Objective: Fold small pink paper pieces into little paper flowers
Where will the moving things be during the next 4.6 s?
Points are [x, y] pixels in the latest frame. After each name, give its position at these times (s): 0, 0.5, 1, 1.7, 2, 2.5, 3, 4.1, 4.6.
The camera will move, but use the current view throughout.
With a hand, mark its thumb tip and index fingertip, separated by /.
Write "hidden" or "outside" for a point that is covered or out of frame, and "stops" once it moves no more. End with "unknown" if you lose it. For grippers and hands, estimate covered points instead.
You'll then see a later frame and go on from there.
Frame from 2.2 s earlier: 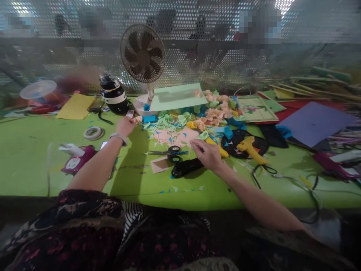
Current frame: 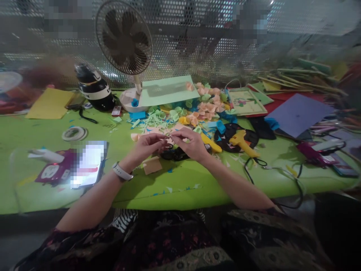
thin pink paper strip: [169, 139] [168, 144] [167, 137] [166, 140] [169, 145] [176, 137] [176, 135] [164, 136] [162, 135]
black stapler: [178, 154] [178, 154] [178, 154] [178, 154] [178, 154] [178, 154] [178, 154] [189, 161] [189, 161]
left hand: [168, 142]/[167, 140] [165, 140]/[168, 141] [163, 136]/[162, 136] [169, 143]/[168, 149] [175, 152]/[172, 160] [173, 150]/[174, 150] [171, 147]/[170, 147] [162, 136]/[161, 133] [161, 135]/[160, 132]
right hand: [172, 136]/[168, 137] [172, 137]/[168, 138] [175, 136]/[169, 134] [173, 141]/[167, 134] [170, 141]/[166, 137] [180, 129]/[180, 126] [182, 127]/[182, 124] [177, 152]/[176, 152] [189, 145]/[187, 146]

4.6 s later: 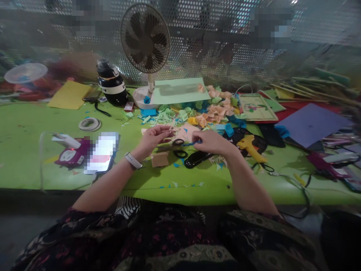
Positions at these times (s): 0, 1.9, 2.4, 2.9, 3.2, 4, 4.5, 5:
thin pink paper strip: [173, 132] [179, 138] [178, 137] [178, 136] [176, 134] [178, 134] [180, 136] [179, 137]
blue quilling tool: [195, 142] hidden hidden hidden [186, 136] [184, 135] [185, 137] [184, 139]
left hand: [172, 132]/[171, 129] [177, 136]/[178, 138] [177, 136]/[177, 137] [177, 135]/[177, 136] [175, 134]/[176, 134] [177, 135]/[177, 135] stops

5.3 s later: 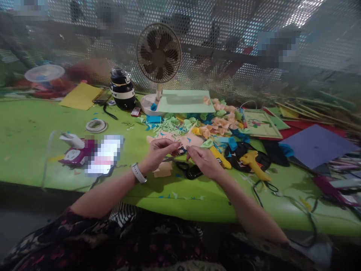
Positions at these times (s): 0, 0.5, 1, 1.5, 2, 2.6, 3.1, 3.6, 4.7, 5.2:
thin pink paper strip: [182, 145] [179, 145] [178, 146] [179, 146] [180, 145] [181, 145] [181, 147] [181, 147] [181, 160] [180, 166]
blue quilling tool: [187, 148] [186, 149] [190, 151] [185, 148] [185, 149] [188, 150] [188, 151] [187, 149] [201, 148] [196, 160]
left hand: [180, 145]/[178, 149] [180, 143]/[177, 146] [179, 142]/[175, 147] [179, 143]/[177, 145] [181, 144]/[179, 145] [180, 145]/[179, 144] [181, 145]/[176, 148] [181, 147]/[179, 147] [183, 162]/[178, 160] [183, 161]/[179, 160]
right hand: [185, 148]/[187, 160] [184, 151]/[179, 148] [182, 152]/[179, 146] [184, 151]/[178, 148] [183, 151]/[179, 150] [184, 151]/[180, 148] [182, 152]/[180, 148] [183, 152]/[180, 150] [191, 152]/[188, 149] [181, 168]/[183, 169]

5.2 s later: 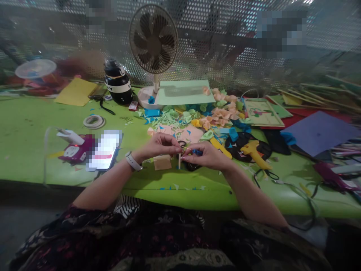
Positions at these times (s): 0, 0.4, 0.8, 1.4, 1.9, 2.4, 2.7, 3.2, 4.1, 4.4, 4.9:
thin pink paper strip: [180, 158] [182, 150] [181, 151] [186, 142] [189, 141] [183, 137] [183, 138] [183, 140] [184, 140] [180, 137] [178, 138]
blue quilling tool: [196, 151] [195, 151] [193, 152] [204, 137] [206, 136] hidden hidden hidden hidden [197, 145] [192, 145]
left hand: [183, 152]/[179, 152] [183, 148]/[179, 148] [182, 148]/[178, 148] [186, 147]/[186, 148] [187, 146]/[187, 144] [181, 137]/[180, 138] [181, 138]/[180, 138] [182, 139]/[179, 140] [184, 140]/[181, 141] [180, 136]/[176, 139] [177, 134]/[175, 137]
right hand: [182, 160]/[183, 161] [180, 157]/[181, 159] [179, 159]/[181, 160] [188, 137]/[190, 141] [191, 134]/[191, 138] [189, 136]/[189, 147] [186, 138]/[192, 149] [185, 140]/[190, 150] [186, 141]/[188, 153] [185, 141]/[182, 142] [182, 144]/[178, 142]

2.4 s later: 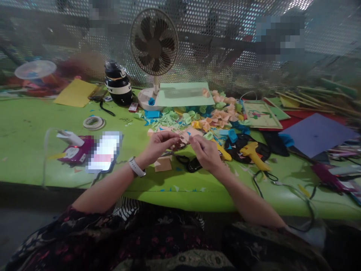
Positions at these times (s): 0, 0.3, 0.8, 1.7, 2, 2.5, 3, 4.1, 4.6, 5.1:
blue quilling tool: hidden hidden hidden hidden [197, 147] [192, 147] [192, 147] [190, 146] [186, 143] [186, 143]
right hand: [189, 138]/[189, 148] [186, 140]/[192, 150] [185, 142]/[190, 152] [186, 142]/[188, 154] [185, 143]/[182, 143] [182, 146]/[178, 143] stops

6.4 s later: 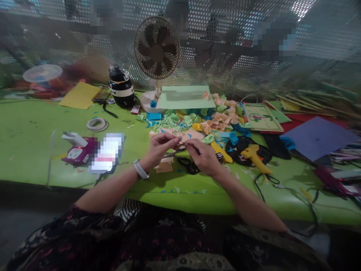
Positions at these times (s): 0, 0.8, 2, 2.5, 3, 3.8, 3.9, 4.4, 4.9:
small pink paper flower: [152, 134] [152, 134] [152, 134] [152, 134] [156, 136] [159, 134] [160, 133] [171, 128] [180, 134]
thin pink paper strip: [181, 142] [176, 139] [185, 144] [185, 139] [191, 142] [192, 146] [192, 146] [192, 146] [191, 138]
left hand: [180, 140]/[177, 142] [177, 134]/[173, 137] [182, 148]/[184, 146] [181, 145]/[184, 137] [155, 134]/[154, 130] [151, 134]/[155, 133] [152, 133]/[156, 131] [162, 130]/[167, 125] [173, 137]/[177, 133]
right hand: [186, 146]/[181, 144] [192, 150]/[190, 151] [188, 146]/[185, 144] [189, 144]/[186, 143] [193, 144]/[191, 145] [194, 148]/[193, 150] [195, 148]/[193, 150] [197, 148]/[194, 150] [192, 140]/[192, 143]

